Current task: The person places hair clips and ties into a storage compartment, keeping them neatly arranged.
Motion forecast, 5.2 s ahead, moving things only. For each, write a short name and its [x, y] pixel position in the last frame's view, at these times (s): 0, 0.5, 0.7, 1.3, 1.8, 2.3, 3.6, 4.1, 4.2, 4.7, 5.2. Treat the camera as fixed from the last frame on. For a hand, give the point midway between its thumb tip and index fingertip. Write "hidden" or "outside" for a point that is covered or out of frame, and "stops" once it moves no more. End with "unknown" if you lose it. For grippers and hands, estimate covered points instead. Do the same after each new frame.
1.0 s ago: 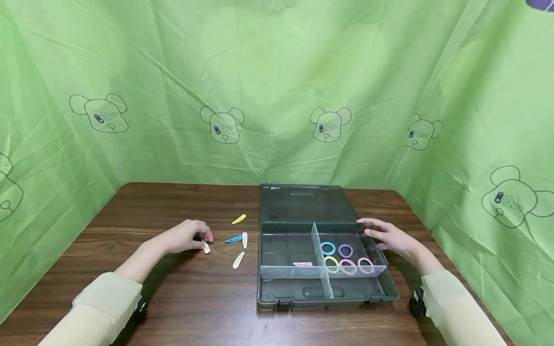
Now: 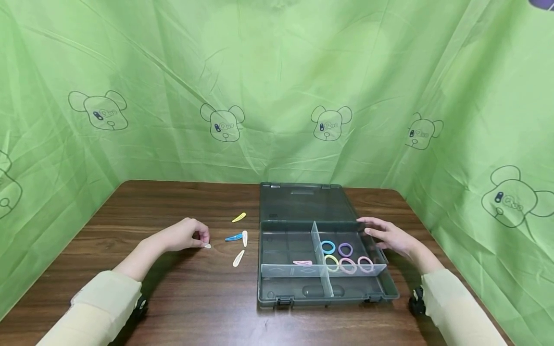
cream hair clip: [204, 244] [210, 241] [214, 237] [227, 230] [247, 220] [267, 216] [302, 241] [304, 252] stops
left hand: [201, 248] [206, 244] [211, 240] [227, 232] [246, 222] [267, 218] [303, 242] [305, 254] stops

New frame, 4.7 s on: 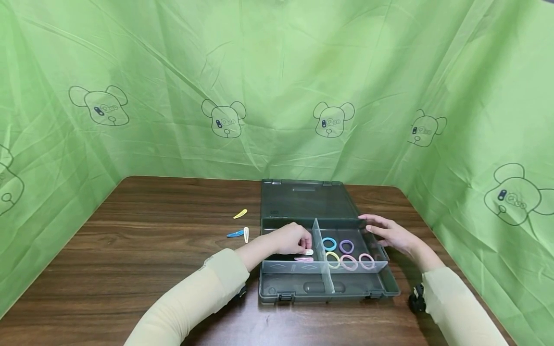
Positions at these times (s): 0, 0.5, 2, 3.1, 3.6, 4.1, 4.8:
left hand: [306, 253] [305, 253] [265, 226] [237, 228] [237, 234] stops

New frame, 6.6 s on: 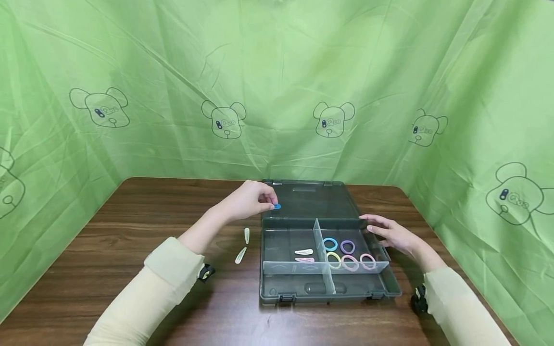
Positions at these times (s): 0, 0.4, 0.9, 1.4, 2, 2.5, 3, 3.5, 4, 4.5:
blue hair clip: [275, 207] [288, 210] [300, 219] [305, 234] [305, 241] stops
left hand: [273, 208] [286, 211] [300, 221] [304, 235] [304, 243] [304, 243] [305, 246] [305, 245] [305, 244] [297, 241]

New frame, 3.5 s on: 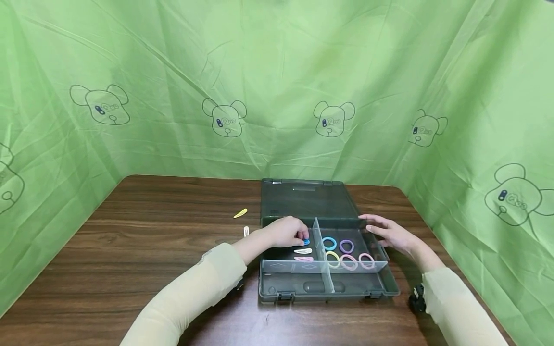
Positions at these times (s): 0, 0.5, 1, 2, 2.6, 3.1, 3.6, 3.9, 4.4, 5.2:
left hand: [304, 244] [304, 243] [296, 240] [259, 236] [243, 246] [241, 254] [241, 256] [238, 257] [237, 255] [242, 247]

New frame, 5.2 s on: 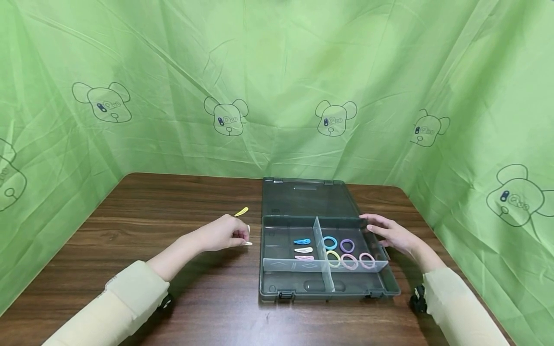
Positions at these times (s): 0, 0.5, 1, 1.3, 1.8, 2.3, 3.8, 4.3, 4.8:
cream hair clip: [245, 243] [257, 234] [273, 236] [278, 241] [282, 249] [281, 255] stops
left hand: [243, 246] [258, 236] [274, 237] [279, 242] [284, 251] [282, 256] [276, 242] [263, 232] [250, 228]

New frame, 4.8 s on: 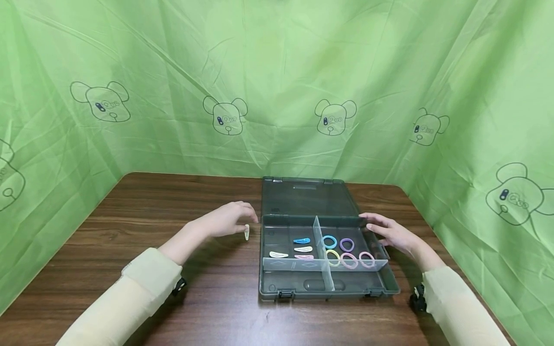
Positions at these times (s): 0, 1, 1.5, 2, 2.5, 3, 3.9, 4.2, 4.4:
pale pink hair clip: [247, 233] [247, 232] [246, 232] [245, 234] [246, 230] [252, 224] [276, 234] [280, 239] [282, 241]
left hand: [250, 227] [249, 233] [245, 236] [243, 236] [243, 231] [249, 225] [276, 235] [281, 240] [283, 242]

